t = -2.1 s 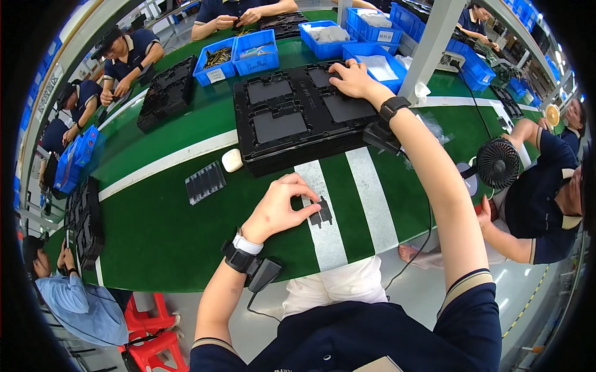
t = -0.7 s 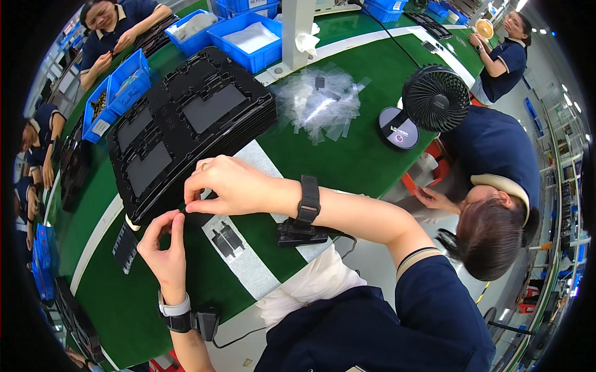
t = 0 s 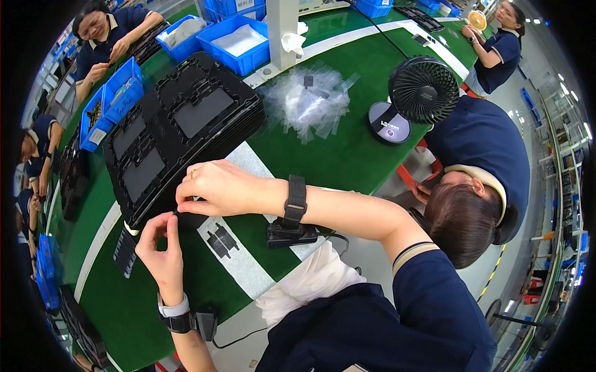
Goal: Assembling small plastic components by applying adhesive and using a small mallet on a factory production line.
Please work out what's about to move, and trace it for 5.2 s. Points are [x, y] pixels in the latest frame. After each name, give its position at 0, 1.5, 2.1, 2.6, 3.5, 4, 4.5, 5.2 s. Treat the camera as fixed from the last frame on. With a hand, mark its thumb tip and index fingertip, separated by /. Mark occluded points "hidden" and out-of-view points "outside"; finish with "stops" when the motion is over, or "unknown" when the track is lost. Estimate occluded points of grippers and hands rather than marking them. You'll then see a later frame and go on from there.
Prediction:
black L-shaped battery: [191, 217] [196, 221] [207, 243] [242, 233] [263, 223] stops
left hand: [172, 217]/[170, 216] [179, 223]/[192, 226] [174, 232]/[198, 235] [215, 233]/[210, 228] [232, 243]/[218, 227] [231, 244]/[217, 227] unknown
right hand: [186, 211]/[188, 202] [185, 214]/[166, 200] [184, 224]/[168, 214] [238, 236]/[202, 218] [291, 247]/[248, 234] [287, 242]/[244, 231] [290, 247]/[248, 231] [291, 247]/[247, 229]

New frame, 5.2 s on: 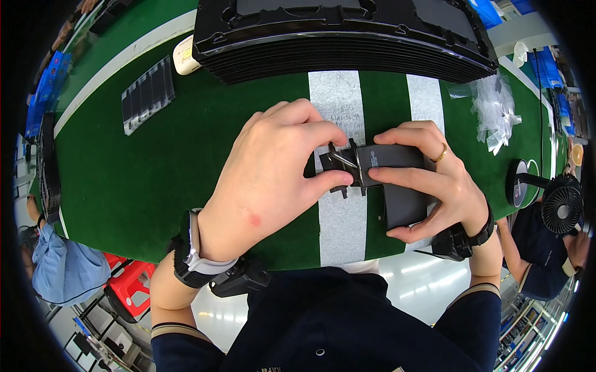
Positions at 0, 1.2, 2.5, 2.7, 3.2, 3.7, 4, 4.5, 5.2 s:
black L-shaped battery: [399, 182] [398, 182] [285, 96] [292, 95] [305, 93] [309, 128] [324, 124] [329, 120] [321, 123]
black adhesive tab on clear backing film: [342, 167] hidden [305, 85] [323, 87] [314, 57] [322, 75] [343, 62] [360, 64] [355, 67]
right hand: [398, 226]/[379, 176] [399, 224]/[377, 178] [329, 104]/[320, 72] [328, 95]/[321, 74] [340, 62]/[331, 59] [341, 73]/[336, 97] [350, 95]/[353, 106] [348, 107]/[353, 111] [347, 118]/[334, 105]

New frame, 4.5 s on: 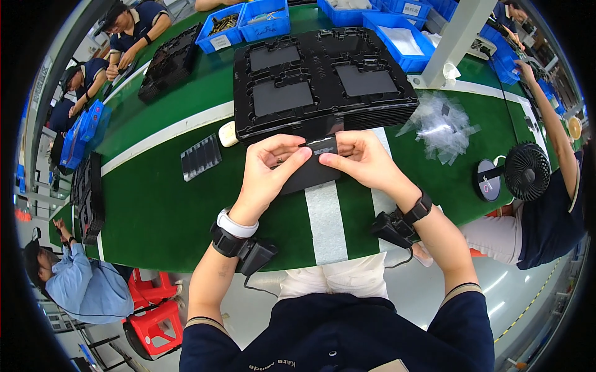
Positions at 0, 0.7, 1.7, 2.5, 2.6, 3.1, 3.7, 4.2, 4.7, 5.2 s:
black L-shaped battery: [310, 168] [306, 171] [294, 145] [303, 163] [305, 163] [300, 160] [311, 185] [331, 167] [315, 144] [385, 39]
black adhesive tab on clear backing film: [319, 133] [317, 135] [314, 173] [318, 197] stops
left hand: [307, 154]/[305, 142] [302, 159]/[304, 149] [296, 140]/[292, 136] [304, 148]/[299, 150] [304, 148]/[300, 150] [301, 147]/[296, 147] [312, 162]/[311, 166] [311, 154]/[314, 157] [293, 138]/[297, 141] [308, 175]/[312, 166]
right hand: [319, 159]/[325, 161] [320, 165]/[314, 160] [331, 165]/[334, 162] [327, 157]/[317, 140] [331, 156]/[322, 139] [325, 148]/[327, 153] [332, 177]/[316, 160] [327, 156]/[321, 134] [321, 162]/[322, 146] [383, 48]/[389, 29]

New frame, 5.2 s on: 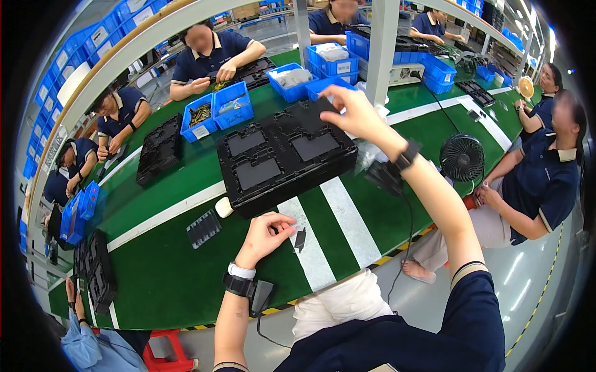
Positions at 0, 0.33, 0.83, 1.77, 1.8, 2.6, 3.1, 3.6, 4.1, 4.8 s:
black L-shaped battery: [322, 109] [297, 120] stops
black adhesive tab on clear backing film: [300, 239] [300, 239] [300, 236] [290, 218] [289, 217] [301, 225] [299, 234] [300, 235] [306, 241] [305, 240]
clear peeled liner strip: hidden hidden hidden hidden hidden [301, 224] [384, 177] hidden hidden hidden
left hand: [292, 229]/[293, 222] [299, 236]/[300, 224] [301, 237]/[301, 225] [285, 228]/[284, 226] [285, 229]/[284, 226] [294, 233]/[292, 220] [291, 239]/[285, 223] [295, 237]/[290, 226] [303, 239]/[302, 228] [290, 216]/[289, 213]
right hand: [323, 116]/[324, 100] [303, 119]/[311, 106] [305, 140]/[303, 127] [293, 224]/[291, 218] [293, 224]/[291, 219] [308, 227]/[310, 222] [380, 187]/[384, 179] [339, 161]/[331, 144] [254, 149]/[253, 135] [250, 142]/[251, 135]

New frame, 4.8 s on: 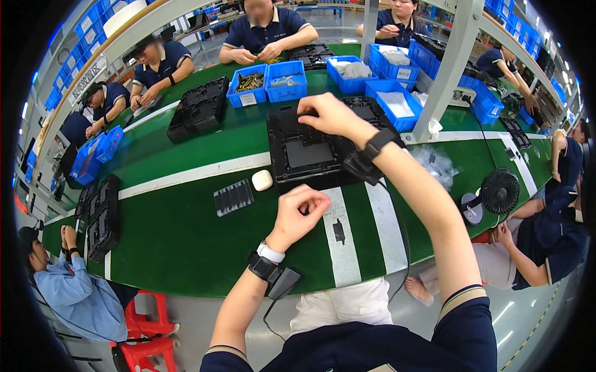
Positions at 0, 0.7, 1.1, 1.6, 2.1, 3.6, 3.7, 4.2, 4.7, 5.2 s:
black L-shaped battery: [307, 126] [330, 195] [333, 195] [334, 197] [334, 194] [342, 195] [342, 195] [345, 202] stops
left hand: [326, 203]/[326, 199] [324, 193]/[321, 184] [322, 197]/[320, 189] [322, 200]/[319, 192] [327, 197]/[324, 189] [328, 195]/[326, 193] [329, 199]/[325, 204] [329, 202]/[319, 213] [325, 198]/[310, 209] [325, 195]/[316, 209]
right hand: [301, 119]/[303, 113] [343, 194]/[342, 187] [348, 196]/[346, 192] [340, 198]/[339, 194] [338, 194]/[337, 187] [339, 199]/[334, 177] [338, 198]/[334, 173] [340, 204]/[334, 184] [343, 193]/[341, 192] [347, 192]/[337, 176]

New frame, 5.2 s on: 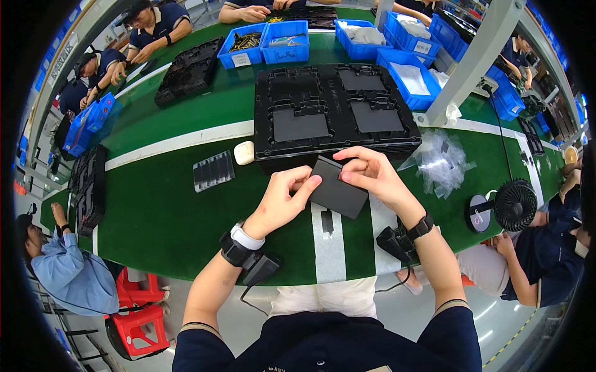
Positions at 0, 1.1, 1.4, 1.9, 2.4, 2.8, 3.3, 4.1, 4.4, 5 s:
black L-shaped battery: [338, 190] [363, 207] [362, 211] [362, 220] [361, 221] [361, 222] [345, 200] [320, 184] [320, 183] [321, 201]
black adhesive tab on clear backing film: [327, 221] [328, 220] [327, 222] [332, 219] [333, 220] [334, 219] [338, 183] [327, 169] stops
left hand: [318, 177]/[306, 191] [323, 211]/[320, 200] [318, 217]/[317, 204] [321, 220]/[320, 206] [322, 220]/[320, 206] [322, 220]/[320, 205] [337, 205]/[328, 194] [318, 180]/[317, 165] [323, 180]/[323, 167] [324, 189]/[322, 180]
right hand: [344, 177]/[334, 156] [361, 209]/[342, 170] [364, 236]/[341, 193] [368, 248]/[344, 219] unknown

